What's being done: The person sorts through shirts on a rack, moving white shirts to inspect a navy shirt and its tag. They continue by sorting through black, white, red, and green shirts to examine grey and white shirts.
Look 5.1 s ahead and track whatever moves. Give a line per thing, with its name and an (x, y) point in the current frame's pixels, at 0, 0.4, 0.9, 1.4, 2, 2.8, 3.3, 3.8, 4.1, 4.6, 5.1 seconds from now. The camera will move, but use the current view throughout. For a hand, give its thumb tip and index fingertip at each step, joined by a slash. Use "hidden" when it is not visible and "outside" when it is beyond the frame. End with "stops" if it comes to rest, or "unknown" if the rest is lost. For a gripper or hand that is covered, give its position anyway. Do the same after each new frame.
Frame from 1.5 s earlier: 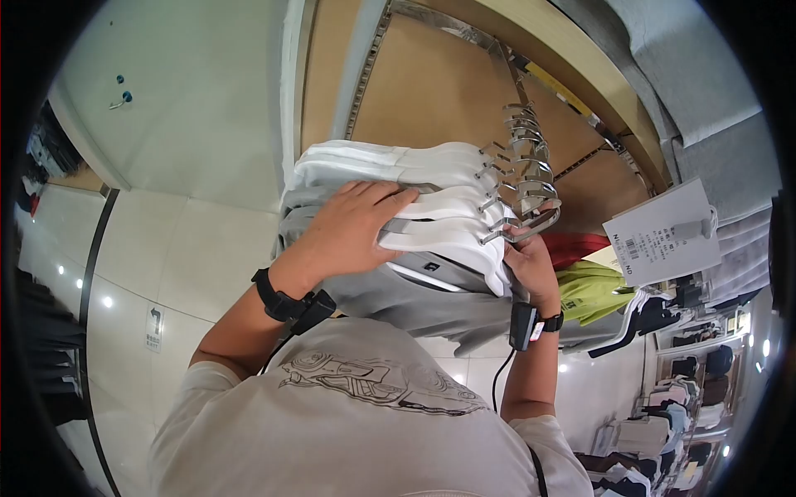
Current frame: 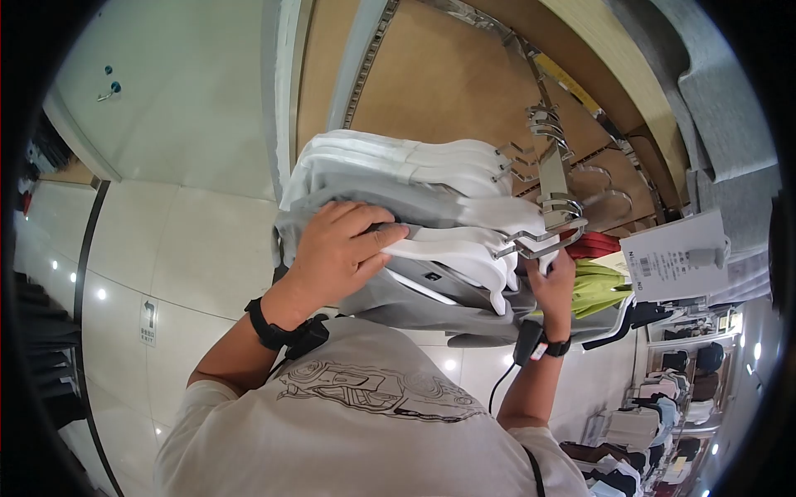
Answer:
grey shirts on white hangers: (454, 211) (494, 337) (498, 357) (517, 328) (451, 142) (406, 146) stops
grey shirts on white hangers: (417, 292) (417, 292) (417, 292) (417, 292) (417, 292) (417, 292) (438, 293) (420, 319) (427, 343) (495, 363) (546, 242)
white shirts on white hangers: (404, 164) (439, 175) (456, 181) (445, 195) (448, 204) (436, 199) (440, 201) (432, 244) (429, 247) (436, 246) (440, 255)
left hand: (385, 258)/(401, 232) (429, 186)/(444, 144) (429, 194)/(444, 158) (420, 208)/(437, 164) (427, 230)/(435, 184) (420, 223)/(431, 179) (428, 221)/(433, 176) (419, 210)/(444, 173) (418, 199)/(452, 169) (428, 206)/(450, 170) (430, 208)/(453, 174)
right hand: (526, 259)/(535, 244) (527, 324)/(535, 311) (538, 357)/(551, 358) (568, 304)/(584, 304) (551, 196)/(569, 184) (523, 234)/(533, 216) (495, 280)/(515, 259) (479, 332)/(490, 315) (472, 373)/(483, 364) (540, 335)/(552, 341) (558, 219)/(578, 218)

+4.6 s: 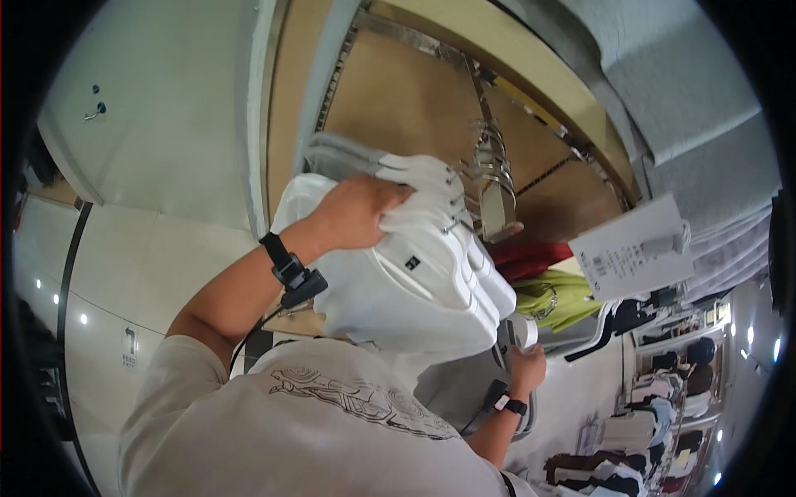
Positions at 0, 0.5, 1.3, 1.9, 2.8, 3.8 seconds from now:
grey shirts on white hangers: (473, 379) (515, 258) (369, 158) (376, 164) stops
white shirts on white hangers: (404, 267) (410, 276) (405, 274) (382, 251) stops
left hand: (390, 227)/(409, 192) (392, 229)/(412, 196) (393, 239)/(400, 198) (385, 184)/(373, 146) (386, 188)/(370, 147) (274, 276)/(262, 260)
right hand: (514, 348)/(528, 353) (520, 233)/(540, 229) (477, 220)/(477, 198) (478, 235)/(486, 213) (478, 236)/(474, 221) (412, 429)/(416, 418)

